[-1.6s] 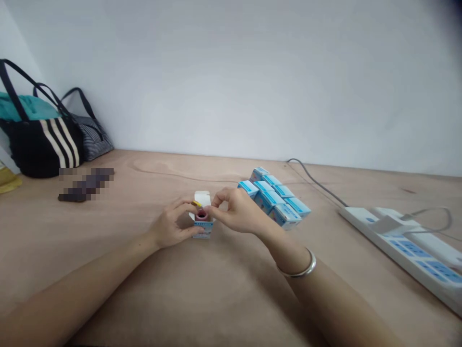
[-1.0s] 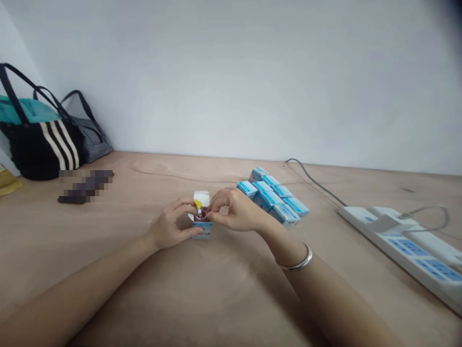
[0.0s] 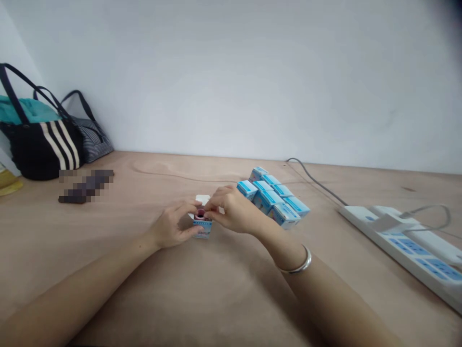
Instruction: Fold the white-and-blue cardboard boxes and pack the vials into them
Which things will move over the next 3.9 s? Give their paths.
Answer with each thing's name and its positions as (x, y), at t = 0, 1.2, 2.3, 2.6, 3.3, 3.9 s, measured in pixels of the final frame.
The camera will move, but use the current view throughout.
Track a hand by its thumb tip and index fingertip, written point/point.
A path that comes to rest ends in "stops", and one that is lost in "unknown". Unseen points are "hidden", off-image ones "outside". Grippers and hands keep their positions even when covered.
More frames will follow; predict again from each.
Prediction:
white-and-blue cardboard box: (203, 227) (202, 223) (215, 225) (253, 216) (254, 206) (254, 206)
left hand: (199, 227)/(200, 214) (198, 229)/(189, 202) (196, 224)/(198, 209) (196, 229)/(200, 222) (205, 234)/(209, 219) (221, 207)/(218, 188)
right hand: (204, 213)/(204, 215) (202, 216)/(204, 211) (216, 219)/(215, 208) (254, 205)/(253, 198) (251, 174)/(253, 164) (252, 165)/(259, 162)

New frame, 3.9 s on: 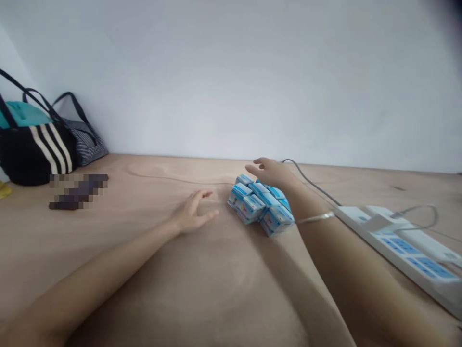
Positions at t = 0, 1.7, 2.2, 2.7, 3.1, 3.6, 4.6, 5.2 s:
white-and-blue cardboard box: (250, 209) (200, 212) (204, 203) (203, 197) (204, 193) (204, 193) (204, 200) (198, 227)
white-and-blue cardboard box: (238, 197) (182, 203) (182, 201) (184, 194) (187, 189) stops
white-and-blue cardboard box: hidden (192, 189) (187, 185) (188, 178) stops
white-and-blue cardboard box: hidden (205, 192) (198, 183) (198, 177) (201, 180) stops
white-and-blue cardboard box: (276, 221) (219, 206) (213, 191) (213, 187) stops
white-and-blue cardboard box: hidden (200, 180) (195, 175) (196, 171) stops
white-and-blue cardboard box: hidden (214, 185) (208, 176) (209, 173) stops
left hand: (217, 210)/(213, 191) (168, 211)/(173, 169) (184, 213)/(171, 172) (186, 204)/(175, 168) (179, 197)/(160, 172) (184, 239)/(192, 220) (191, 210)/(192, 191) (192, 236)/(183, 217)
right hand: (247, 167)/(255, 163) (207, 229)/(223, 190) unknown

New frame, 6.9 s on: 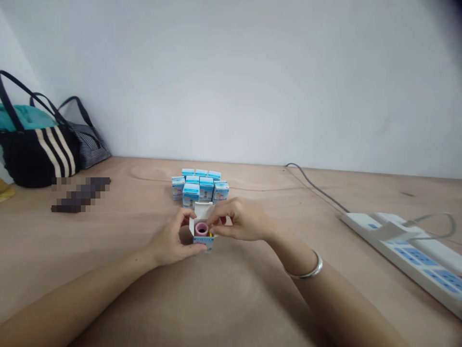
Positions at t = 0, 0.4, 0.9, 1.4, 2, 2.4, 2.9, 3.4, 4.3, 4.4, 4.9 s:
white-and-blue cardboard box: (203, 239) (189, 229) (190, 226) (194, 219) (192, 223) (190, 221) (196, 226) (197, 227) (192, 232) (193, 234) (161, 226)
clear vial with pink cap: (201, 228) (205, 226) (219, 217) (230, 209) stops
key ring with yellow tab: (211, 234) (212, 239) (214, 245) (214, 245) (239, 227) (247, 225) stops
left hand: (201, 246)/(195, 217) (198, 238)/(197, 215) (195, 235)/(197, 211) (192, 231)/(184, 207) (193, 236)/(192, 214) (183, 226)/(192, 206) (184, 219)/(186, 208) (174, 218)/(182, 210) (185, 221)/(189, 215) (185, 225)/(188, 226) (159, 213)/(160, 208)
right hand: (211, 230)/(206, 228) (210, 233)/(207, 237) (234, 212)/(228, 213) (232, 209)/(233, 205) (243, 231)/(245, 229) (219, 198)/(222, 203) (203, 234)/(205, 225) (203, 236)/(202, 219) (207, 221)/(206, 222) (208, 227)/(205, 228) (208, 231)/(204, 214)

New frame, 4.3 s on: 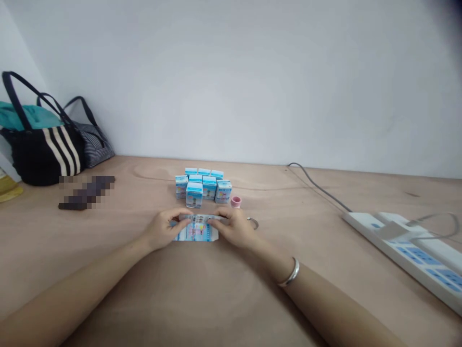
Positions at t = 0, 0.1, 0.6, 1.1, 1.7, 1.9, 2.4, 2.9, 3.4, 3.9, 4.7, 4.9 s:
white-and-blue cardboard box: (197, 229) (198, 232) (168, 224) (150, 209) stops
white-and-blue cardboard box: (194, 194) (194, 194) (194, 194) (194, 194) (197, 196) (199, 201) (207, 227) (209, 229) (205, 233) (206, 232) (200, 224) (199, 225)
left hand: (189, 219)/(193, 214) (189, 223)/(192, 224) (163, 211)/(164, 206) (144, 203)/(138, 199) (193, 203)/(194, 189) (193, 201)/(195, 192) (201, 233)/(196, 211) (201, 240)/(201, 205) (204, 236)/(204, 213) (203, 233)/(203, 213) (200, 230)/(199, 206) (199, 227)/(202, 203)
right hand: (211, 219)/(210, 220) (211, 225)/(208, 226) (212, 229)/(207, 212) (210, 231)/(206, 230) (209, 232)/(205, 231) (209, 229)/(207, 220) (204, 227)/(204, 211) (215, 199)/(217, 195) (205, 229)/(206, 219) (208, 222)/(212, 218) (212, 220)/(210, 224) (213, 219)/(213, 222)

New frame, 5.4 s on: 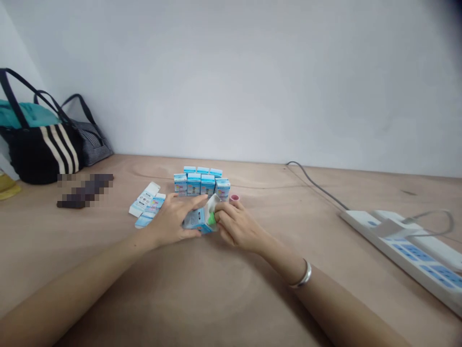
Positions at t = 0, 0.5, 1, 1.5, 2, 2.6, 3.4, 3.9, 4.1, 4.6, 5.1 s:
clear vial with green cap: (212, 218) (214, 222) (224, 214) (234, 217) (245, 218) stops
key ring with yellow tab: hidden hidden (213, 219) (213, 219) (215, 216) (228, 193) (242, 209) stops
left hand: (201, 231)/(207, 198) (196, 235)/(205, 213) (190, 229)/(199, 210) (191, 230)/(196, 205) (190, 226)/(193, 212) (189, 227)/(194, 211) (193, 245)/(192, 212) (178, 213)/(185, 212) (180, 211)/(185, 200) (185, 229)/(184, 228) (186, 230)/(191, 221)
right hand: (221, 222)/(217, 224) (224, 225)/(220, 226) (241, 215)/(236, 214) (238, 212)/(238, 211) (221, 222)/(221, 227) (229, 203)/(233, 206) (198, 228)/(206, 220) (195, 232)/(201, 224) (199, 227)/(204, 214) (203, 231)/(200, 217) (204, 232)/(201, 217)

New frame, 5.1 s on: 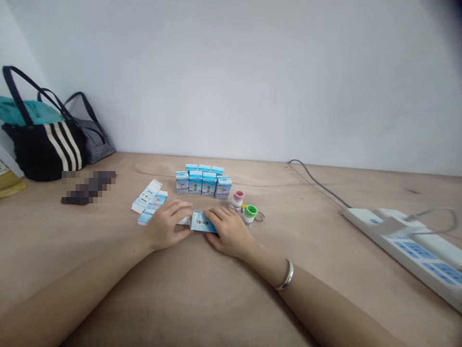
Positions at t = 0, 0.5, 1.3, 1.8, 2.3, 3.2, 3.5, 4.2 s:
white-and-blue cardboard box: (203, 222) (203, 221) (203, 217) (198, 223) (149, 198) (146, 201) stops
white-and-blue cardboard box: (182, 182) (182, 182) (182, 182) (182, 182) (182, 182) (183, 199) (205, 223) (206, 222)
left hand: (188, 227)/(194, 218) (191, 226)/(193, 226) (192, 215)/(200, 207) (193, 213)/(196, 212) (138, 199)/(132, 189) (186, 199)/(185, 186) (205, 223)/(202, 201) (203, 229)/(196, 208)
right hand: (206, 229)/(204, 214) (205, 227)/(204, 214) (209, 217)/(200, 209) (208, 215)/(202, 201) (209, 220)/(205, 204) (203, 221)/(202, 206) (204, 220)/(198, 201) (213, 195)/(209, 192)

